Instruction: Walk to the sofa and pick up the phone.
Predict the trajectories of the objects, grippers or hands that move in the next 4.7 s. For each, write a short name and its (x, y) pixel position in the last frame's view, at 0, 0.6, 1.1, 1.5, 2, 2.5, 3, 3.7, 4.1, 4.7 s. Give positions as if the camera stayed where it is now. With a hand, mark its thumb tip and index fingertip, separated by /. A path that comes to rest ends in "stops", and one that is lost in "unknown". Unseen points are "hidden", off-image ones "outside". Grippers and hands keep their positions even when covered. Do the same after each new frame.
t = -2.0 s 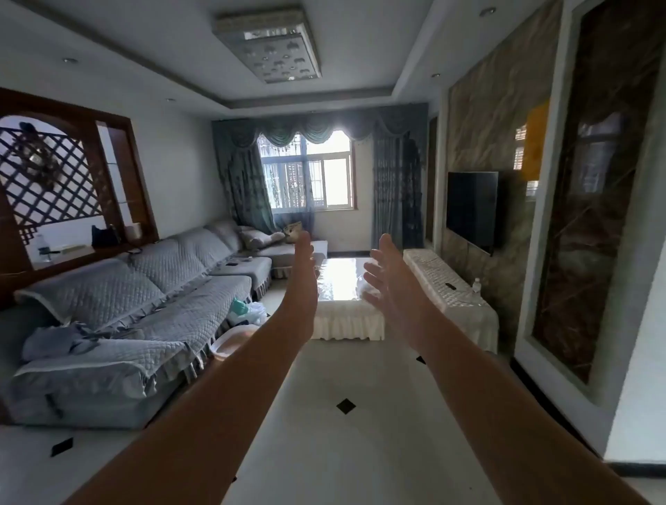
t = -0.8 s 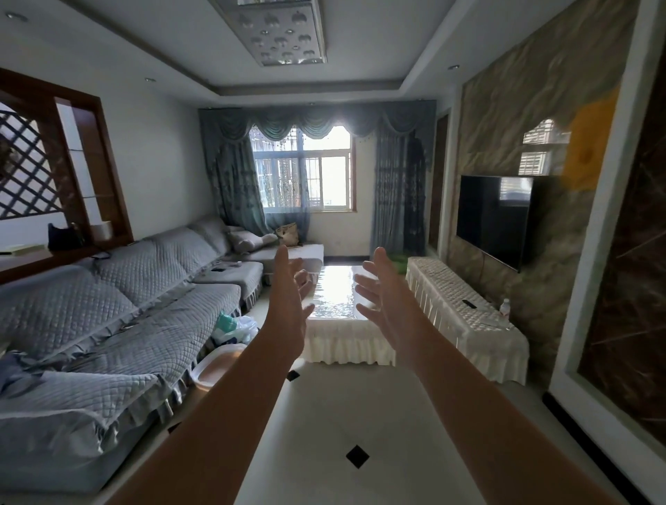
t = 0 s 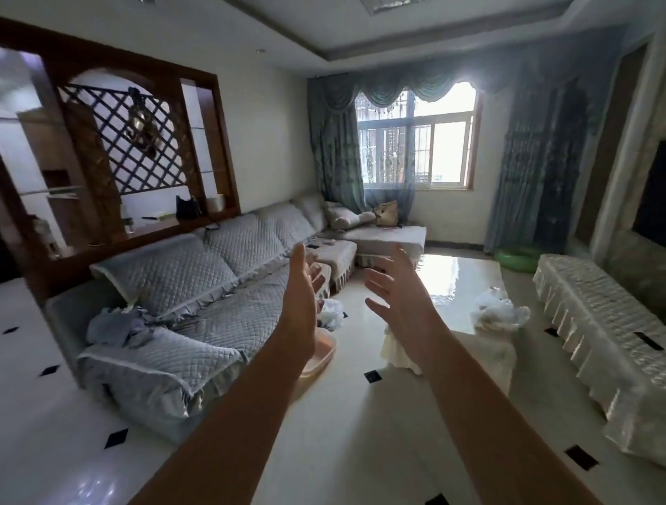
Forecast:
left hand: (300, 243)/(317, 249) (286, 211)/(297, 215) (305, 202)/(313, 206) (321, 191)/(326, 197) (328, 187)/(332, 191) (331, 176)/(337, 179) (336, 178)/(339, 180) (340, 178)/(342, 180) (339, 177)/(342, 180) (340, 182)/(342, 185)
right hand: (388, 245)/(370, 254) (330, 206)/(322, 216) (336, 201)/(330, 210) (346, 194)/(339, 201) (348, 187)/(342, 193) (346, 175)/(342, 180) (355, 176)/(351, 181) (354, 177)/(352, 181) stops

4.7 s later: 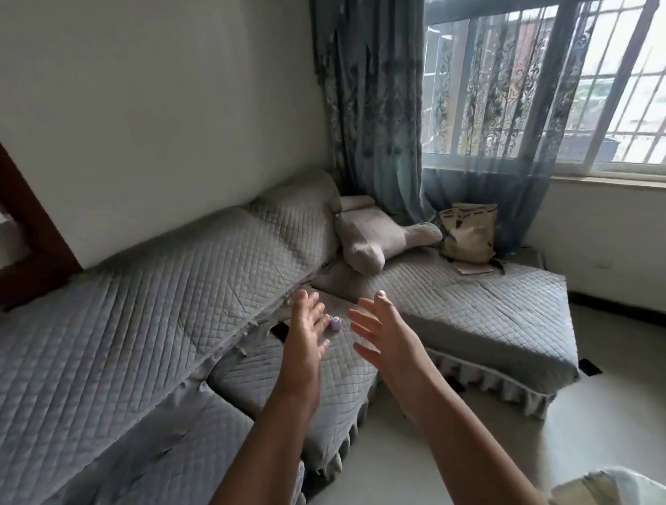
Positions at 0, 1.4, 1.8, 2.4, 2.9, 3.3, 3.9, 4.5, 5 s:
black smartphone: (281, 331) (281, 331) (281, 331) (281, 331) (281, 331) (284, 330) (284, 336) (294, 336) (278, 299)
left hand: (300, 291)/(321, 288) (248, 235)/(260, 241) (238, 255)/(247, 260) (267, 309)/(273, 313) (277, 324)/(282, 327) (290, 326)/(287, 333) (295, 333)/(284, 343) (298, 334)/(297, 334) (280, 297)/(281, 300)
right hand: (378, 291)/(358, 295) (290, 224)/(286, 235) (275, 246)/(274, 258) (286, 301)/(283, 307) (296, 311)/(295, 320) (297, 309)/(296, 318) (309, 310)/(306, 318) (308, 302)/(304, 312) (296, 275)/(290, 284)

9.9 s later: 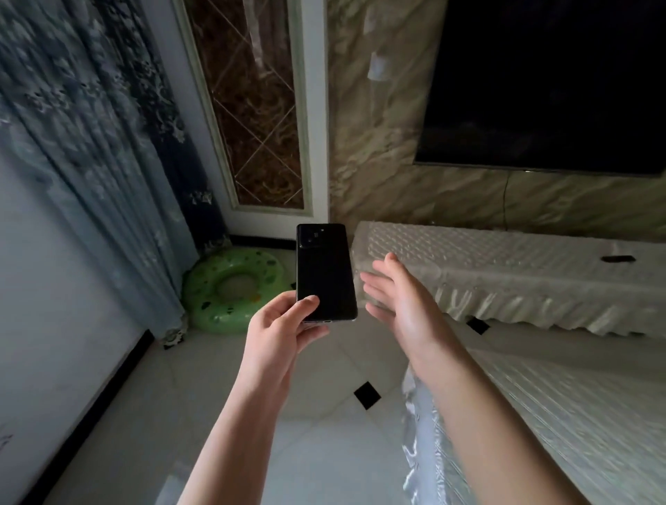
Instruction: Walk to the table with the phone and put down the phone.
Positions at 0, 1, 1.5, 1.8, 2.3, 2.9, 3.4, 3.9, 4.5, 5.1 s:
black smartphone: (326, 272) (367, 164) (410, 130) (454, 143) (520, 162) (578, 181) (593, 181) (612, 210) (558, 297) (495, 355)
left hand: (315, 298)/(324, 299) (359, 174)/(364, 175) (397, 136)/(400, 135) (439, 149)/(442, 145) (503, 162)/(508, 161) (559, 176)/(563, 179) (576, 173)/(579, 174) (595, 198)/(599, 200) (549, 283)/(553, 284) (491, 341)/(494, 345)
right hand: (387, 254)/(370, 256) (406, 142)/(397, 148) (434, 117)/(433, 126) (472, 126)/(471, 129) (557, 147)/(556, 152) (618, 156)/(619, 162) (621, 148)/(630, 157) (646, 182)/(649, 183) (585, 286)/(585, 281) (521, 344)/(516, 344)

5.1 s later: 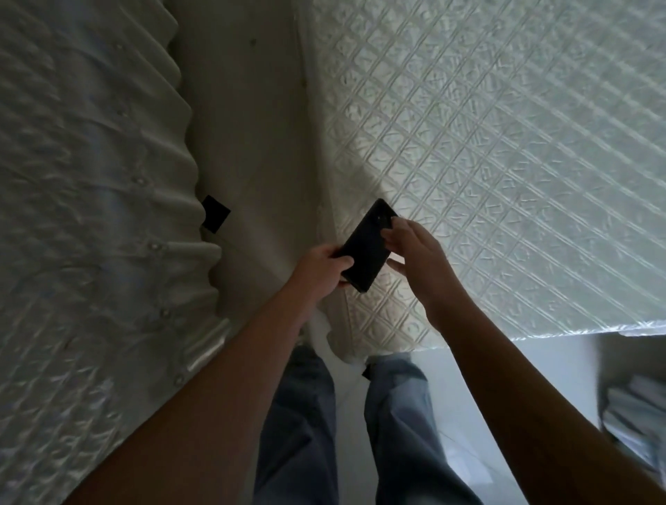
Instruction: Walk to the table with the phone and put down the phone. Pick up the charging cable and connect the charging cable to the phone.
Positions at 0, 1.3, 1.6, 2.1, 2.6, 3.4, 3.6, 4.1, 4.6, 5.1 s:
black smartphone: (367, 246) (372, 212) (374, 211) (377, 207) stops
white charging cable: (78, 269) (78, 269) (78, 269) (78, 269) (78, 269) (78, 269) (78, 269) (78, 269) (108, 262) (72, 252)
left hand: (350, 260)/(356, 252) (321, 183)/(335, 197) (302, 181)/(327, 196) (265, 172)/(298, 183) (42, 218)/(112, 214) outside outside outside outside (16, 333)/(18, 333)
right hand: (394, 220)/(377, 223) (358, 205)/(369, 185) (358, 213)/(368, 191) (342, 193)/(343, 188) (145, 175)/(161, 172) outside outside outside outside outside

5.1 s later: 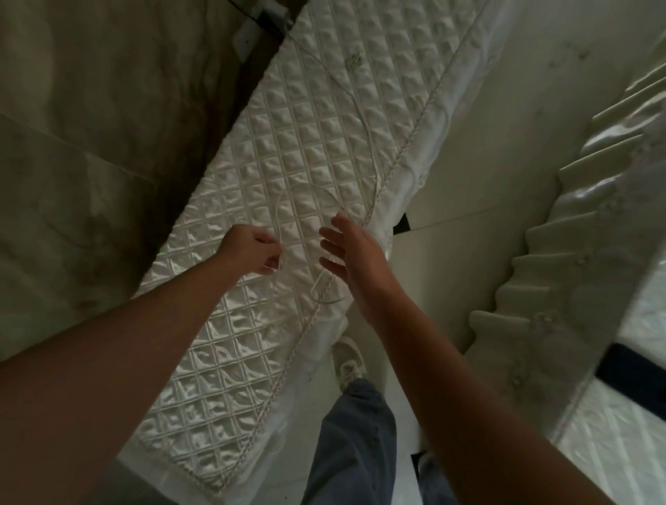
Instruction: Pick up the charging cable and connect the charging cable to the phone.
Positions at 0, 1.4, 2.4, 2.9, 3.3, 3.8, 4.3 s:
white charging cable: (359, 213) (520, 286) (496, 259) (498, 258) (486, 269) (498, 259) (497, 268)
left hand: (282, 251)/(278, 249) outside (591, 353)/(597, 354) (599, 355)/(589, 350) (600, 359)/(589, 355) (606, 361)/(592, 355) (608, 362)/(594, 361)
right hand: (336, 216)/(326, 217) outside/(664, 405) (642, 379)/(636, 366) (641, 382)/(636, 370) (644, 381)/(637, 369) (642, 384)/(635, 369) (647, 382)/(638, 369)

